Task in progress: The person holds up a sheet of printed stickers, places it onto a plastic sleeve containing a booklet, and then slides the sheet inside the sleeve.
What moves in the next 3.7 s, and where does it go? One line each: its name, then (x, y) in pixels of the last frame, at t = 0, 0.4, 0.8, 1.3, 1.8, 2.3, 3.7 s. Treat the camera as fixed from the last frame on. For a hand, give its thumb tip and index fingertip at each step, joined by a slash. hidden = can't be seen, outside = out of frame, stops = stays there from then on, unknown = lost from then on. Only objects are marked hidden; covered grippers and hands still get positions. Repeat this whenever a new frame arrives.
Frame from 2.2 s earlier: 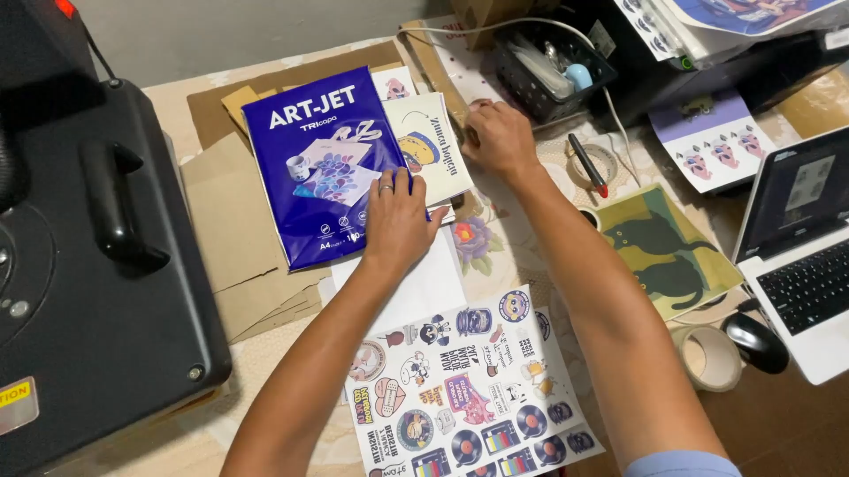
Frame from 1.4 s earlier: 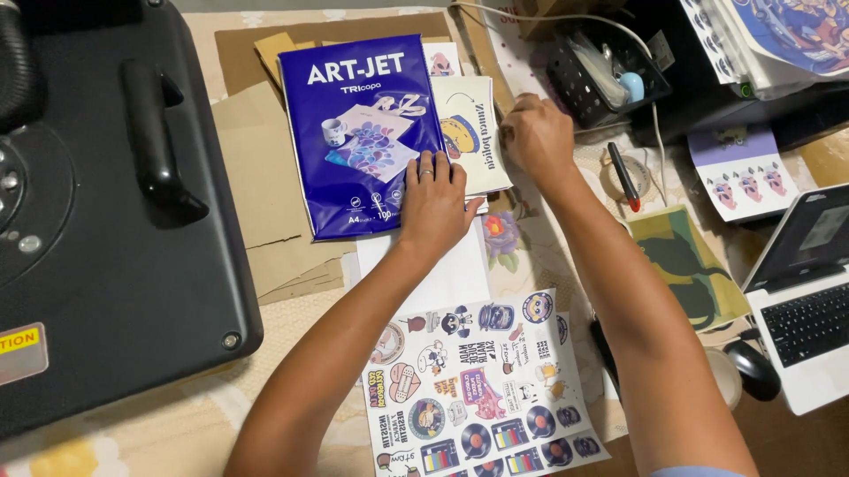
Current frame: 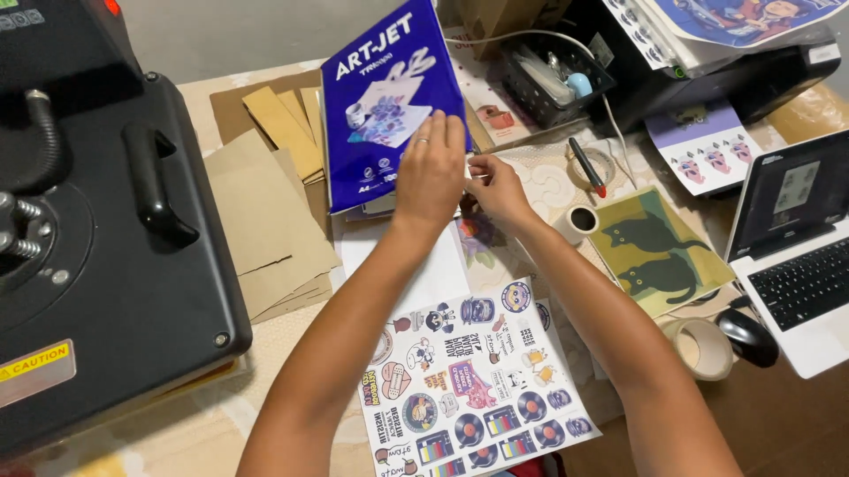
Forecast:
blue ART-JET paper pack: (391, 109) (433, 128) (441, 138) stops
white laptop: (793, 249) (793, 249) (793, 249) (793, 249) (819, 248) (823, 245) (848, 277)
left hand: (454, 135)/(454, 118) (519, 200)/(489, 158) (459, 242)/(430, 204) (392, 313)/(369, 275) (366, 345)/(339, 304) (359, 344)/(333, 305) (364, 349)/(335, 310)
right hand: (463, 182)/(471, 165) (495, 205)/(496, 178) (507, 233)/(515, 196) (680, 238)/(682, 203) (752, 254)/(773, 173) (737, 235)/(726, 154) (766, 256)/outside

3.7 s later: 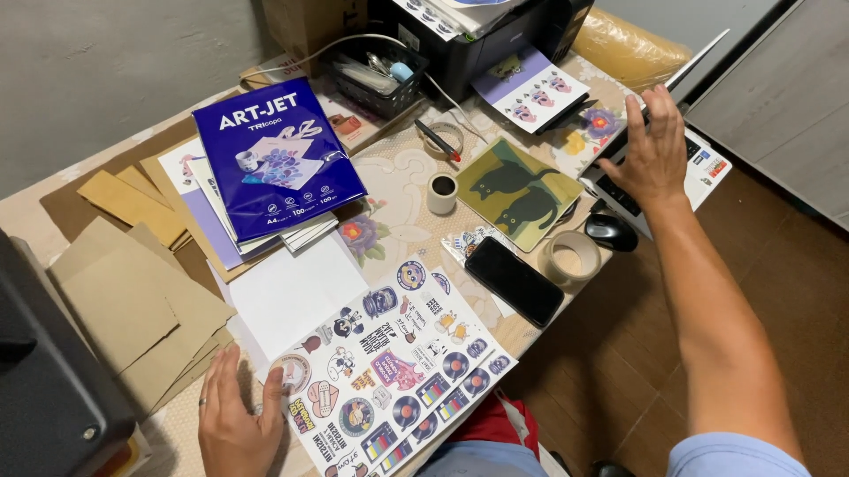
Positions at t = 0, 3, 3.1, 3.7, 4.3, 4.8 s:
white laptop: (663, 152) (640, 148) stops
right hand: (595, 159)/(630, 96) outside outside (432, 321)/(429, 299) (428, 324)/(426, 290) (435, 329)/(430, 295)

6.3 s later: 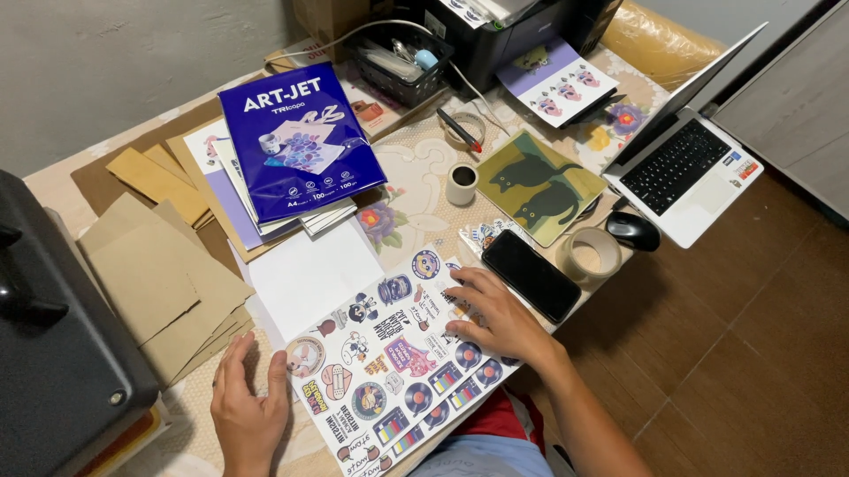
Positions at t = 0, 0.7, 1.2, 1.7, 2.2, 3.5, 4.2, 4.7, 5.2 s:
printed sticker sheets: (401, 358) (401, 358) (401, 358) (401, 358) (401, 358) (414, 369) (388, 295) (377, 257) (356, 263)
left hand: (281, 361)/(253, 340) (281, 360)/(253, 339) (281, 361)/(253, 338) (281, 362)/(253, 340) (279, 359)/(249, 340) (372, 326)/(363, 307) (318, 299)/(323, 299) (290, 290)/(320, 273) (283, 308)/(313, 291)
right hand: (449, 328)/(446, 294) (449, 330)/(445, 295) (449, 330)/(445, 296) (449, 330)/(445, 296) (451, 326)/(448, 291) (507, 369)/(496, 322) (458, 315)/(464, 280) (468, 237)/(477, 195) (437, 236)/(437, 197)

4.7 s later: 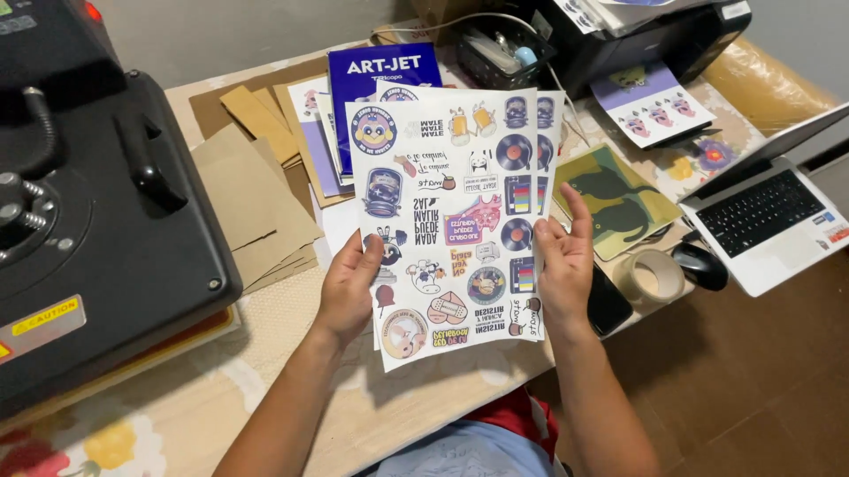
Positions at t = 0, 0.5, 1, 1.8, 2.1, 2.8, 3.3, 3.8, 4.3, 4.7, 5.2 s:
printed sticker sheets: (454, 223) (433, 223) (446, 284) (458, 313) (381, 228) (375, 205) (379, 211) (379, 214) (378, 227) (385, 245) (395, 248)
left hand: (371, 233)/(397, 225) (361, 247)/(388, 240) (314, 284)/(265, 224) (397, 295)/(390, 312) (341, 256)/(345, 237) (332, 275)/(335, 252) (335, 271)/(333, 237) (326, 267)/(329, 238) (322, 277)/(337, 251) (344, 278)/(361, 256) (365, 270)/(362, 249)
right hand: (542, 224)/(560, 187) (513, 217)/(521, 180) (481, 245)/(450, 236) (413, 269)/(369, 238) (431, 230)/(478, 156) (463, 258)/(462, 223) (465, 258)/(469, 225) (465, 266)/(470, 227) (465, 273)/(467, 234) (449, 282)/(442, 248) (462, 283)/(436, 237)

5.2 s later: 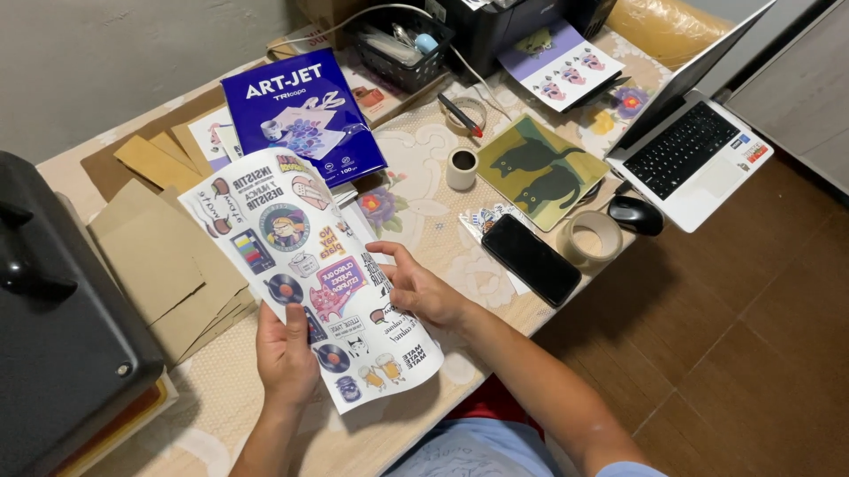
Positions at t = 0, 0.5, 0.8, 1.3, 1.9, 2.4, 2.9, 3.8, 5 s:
printed sticker sheets: (321, 274) (342, 239) (354, 237) (345, 228) (314, 248) (350, 287) (387, 314) (415, 300) (423, 296)
blank white sheet: (276, 261) (276, 261) (276, 261) (276, 261) (276, 261) (276, 261) (276, 261) (294, 296) (294, 301)
left hand: (294, 305)/(291, 282) (320, 273)/(307, 263) (308, 286)/(310, 277) (266, 274)/(295, 266) (233, 301)/(265, 285) (299, 319)/(295, 305) (335, 356)/(319, 334) (315, 345)/(271, 334) (305, 355)/(293, 355)
right hand: (394, 295)/(367, 250) (388, 306)/(391, 214) (385, 292)/(412, 215) (409, 245)/(415, 206) (402, 232)/(396, 223) (399, 277)/(397, 247) (434, 299)/(429, 266) (453, 288)/(453, 253) (450, 275)/(454, 241)

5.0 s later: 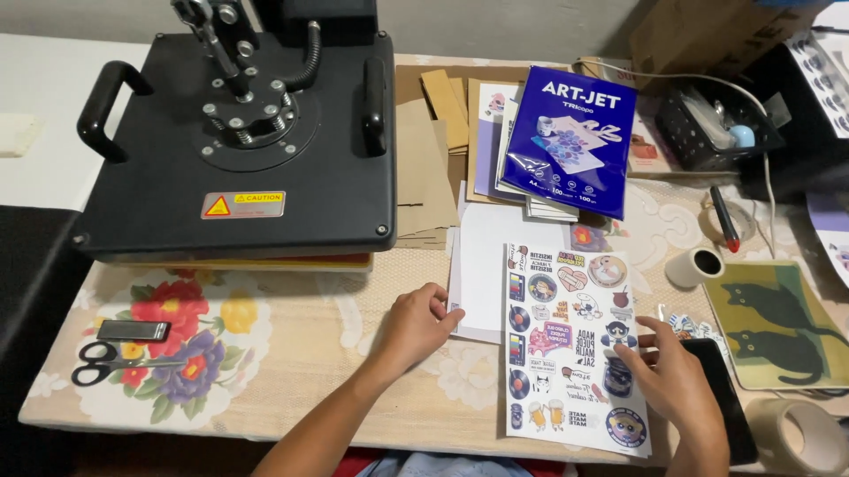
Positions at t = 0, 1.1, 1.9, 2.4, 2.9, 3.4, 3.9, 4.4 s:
printed sticker sheets: (573, 344) (611, 327) (518, 306) (502, 300) (509, 303) stops
left hand: (462, 313)/(448, 305) (504, 332)/(497, 294) (463, 296)/(470, 287) (446, 294)/(453, 281) (457, 299)/(451, 280) (461, 301)/(453, 280) (456, 300)/(449, 275) (463, 295)/(442, 267)
right hand: (619, 348)/(639, 321) (670, 358)/(684, 329) (580, 348)/(584, 316) (562, 345)/(563, 321) (572, 340)/(569, 324) (577, 338)/(574, 320) stops

